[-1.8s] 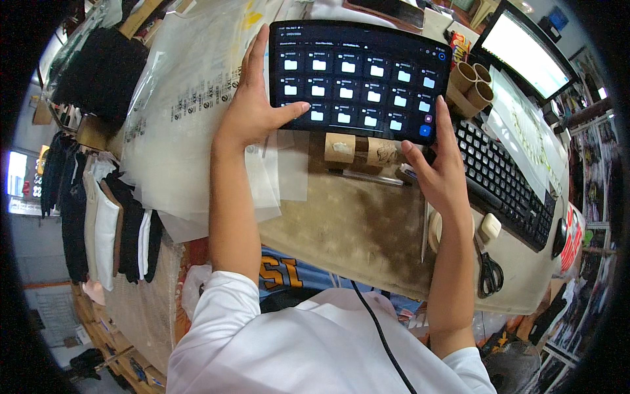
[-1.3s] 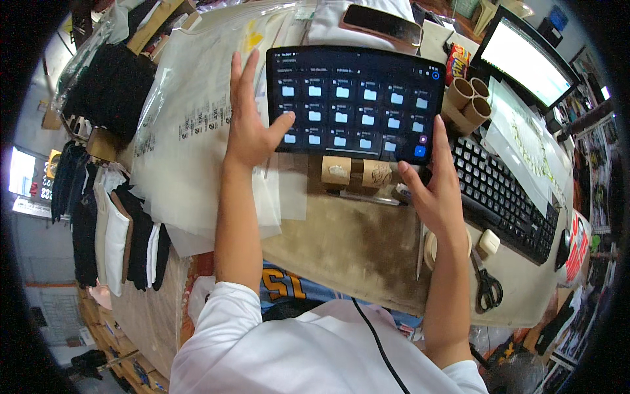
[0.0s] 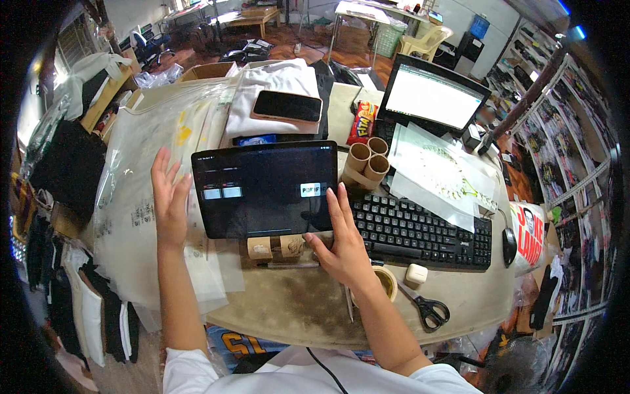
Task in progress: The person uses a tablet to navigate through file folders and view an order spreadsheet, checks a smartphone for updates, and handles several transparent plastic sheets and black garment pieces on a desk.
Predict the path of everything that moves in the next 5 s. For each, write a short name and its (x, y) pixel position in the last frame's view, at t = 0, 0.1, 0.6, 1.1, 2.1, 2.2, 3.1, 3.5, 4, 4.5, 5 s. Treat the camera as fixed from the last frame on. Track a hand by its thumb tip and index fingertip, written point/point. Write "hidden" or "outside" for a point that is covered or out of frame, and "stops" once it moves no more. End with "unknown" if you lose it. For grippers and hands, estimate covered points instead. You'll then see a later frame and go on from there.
left hand: (183, 175)/(164, 147) (183, 168)/(172, 147) (201, 181)/(201, 163) (221, 201)/(220, 181) (227, 211)/(218, 186) (228, 206)/(218, 182) (230, 212)/(219, 184) (228, 204)/(219, 180) (228, 204)/(220, 182) (230, 202)/(220, 179) (232, 207)/(222, 180)
right hand: (310, 236)/(331, 190) (312, 235)/(333, 188) (321, 236)/(337, 191) (321, 233)/(333, 191) (319, 234)/(324, 199) stops

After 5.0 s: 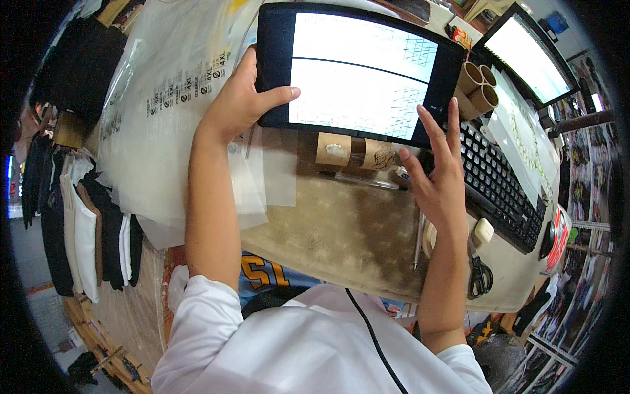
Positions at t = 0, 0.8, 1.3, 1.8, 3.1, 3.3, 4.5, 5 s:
left hand: (297, 90)/(285, 56) (298, 81)/(281, 52) (295, 89)/(279, 52) (297, 82)/(279, 52) (298, 83)/(283, 53) (298, 85)/(281, 54) (291, 85)/(283, 52) (295, 75)/(286, 44)

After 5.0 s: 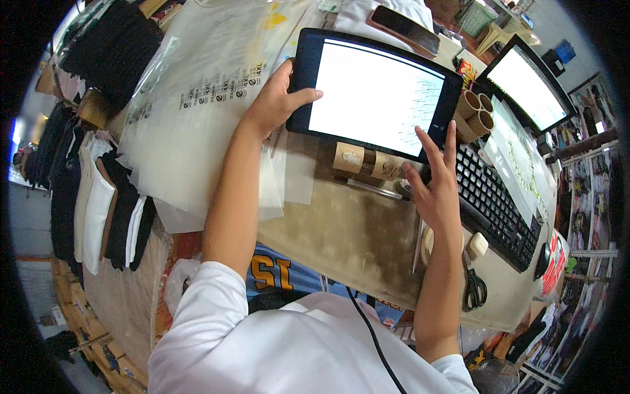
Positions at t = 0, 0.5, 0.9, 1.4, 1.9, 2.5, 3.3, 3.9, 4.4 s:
black tablet: (374, 95) (370, 91) (369, 101) (371, 96) (374, 96) (374, 95) (375, 99) (392, 103) (375, 94)
left hand: (322, 91)/(315, 64) (302, 67)/(310, 59) (306, 64)/(310, 55) (311, 72)/(302, 53) (325, 90)/(301, 49) (319, 92)/(298, 49) (319, 98)/(300, 52) (355, 106)/(323, 63) (326, 88)/(307, 47)
right hand: (407, 164)/(418, 131) (409, 159)/(421, 126) (420, 166)/(426, 133) (415, 171)/(423, 137) (406, 171)/(414, 138) (405, 172)/(415, 136) (403, 172)/(415, 137) (424, 168)/(431, 137) (408, 170)/(420, 131)

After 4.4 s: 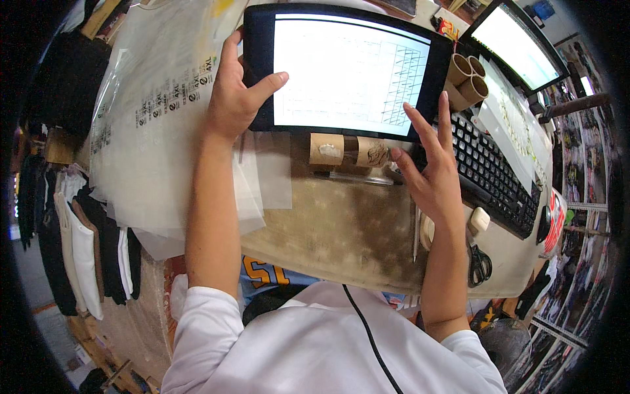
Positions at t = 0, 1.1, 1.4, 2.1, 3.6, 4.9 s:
left hand: (287, 72)/(258, 28) (285, 77)/(252, 31) (286, 76)/(254, 30) (286, 77)/(253, 29) (287, 87)/(273, 54) (284, 82)/(271, 52)

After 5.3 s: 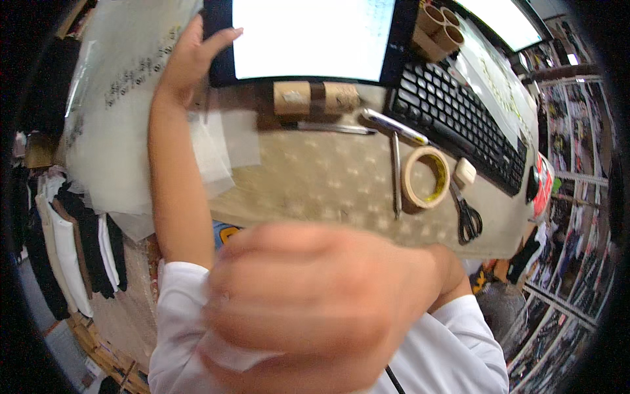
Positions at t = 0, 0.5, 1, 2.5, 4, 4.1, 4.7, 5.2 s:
right hand: (271, 349)/(263, 326) outside outside (390, 84)/(398, 50) (374, 92)/(409, 51) (373, 92)/(409, 51) (372, 91)/(407, 50) (368, 93)/(402, 51)

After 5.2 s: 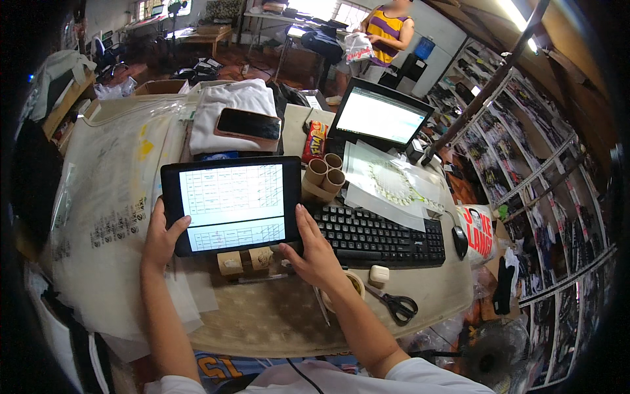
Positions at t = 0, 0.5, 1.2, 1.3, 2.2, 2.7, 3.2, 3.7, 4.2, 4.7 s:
left hand: (189, 217)/(180, 192) (189, 218)/(181, 192) (186, 210)/(181, 189) (186, 208)/(181, 190) (181, 202)/(178, 189) (181, 201)/(178, 189) (185, 209)/(179, 188) (187, 215)/(180, 188) (189, 203)/(183, 191) (188, 205)/(180, 191)
right hand: (283, 246)/(301, 206) (281, 248)/(289, 210) (283, 246)/(297, 203) (284, 245)/(302, 203) (287, 244)/(305, 204) (286, 245)/(305, 204) (288, 243)/(305, 203) (287, 245)/(294, 208) (287, 245)/(291, 206) (288, 243)/(302, 202)

